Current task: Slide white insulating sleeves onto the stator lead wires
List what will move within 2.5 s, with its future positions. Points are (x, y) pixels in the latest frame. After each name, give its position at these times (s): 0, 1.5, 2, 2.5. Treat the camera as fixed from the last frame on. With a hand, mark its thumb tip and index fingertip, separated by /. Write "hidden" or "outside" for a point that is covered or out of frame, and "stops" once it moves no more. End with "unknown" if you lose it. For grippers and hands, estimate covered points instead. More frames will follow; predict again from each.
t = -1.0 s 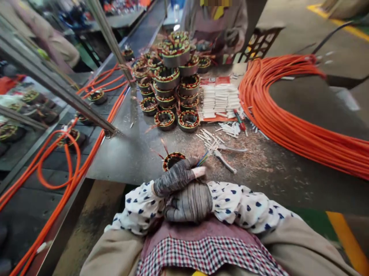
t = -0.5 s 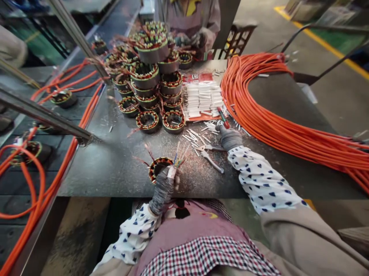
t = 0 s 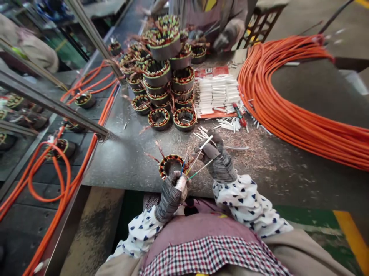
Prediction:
left hand: (191, 173)/(184, 179) (188, 164)/(188, 169) (184, 166)/(185, 164) (182, 165)/(183, 171)
right hand: (205, 145)/(210, 133) (209, 111)/(205, 106) (209, 114)/(204, 106) unknown

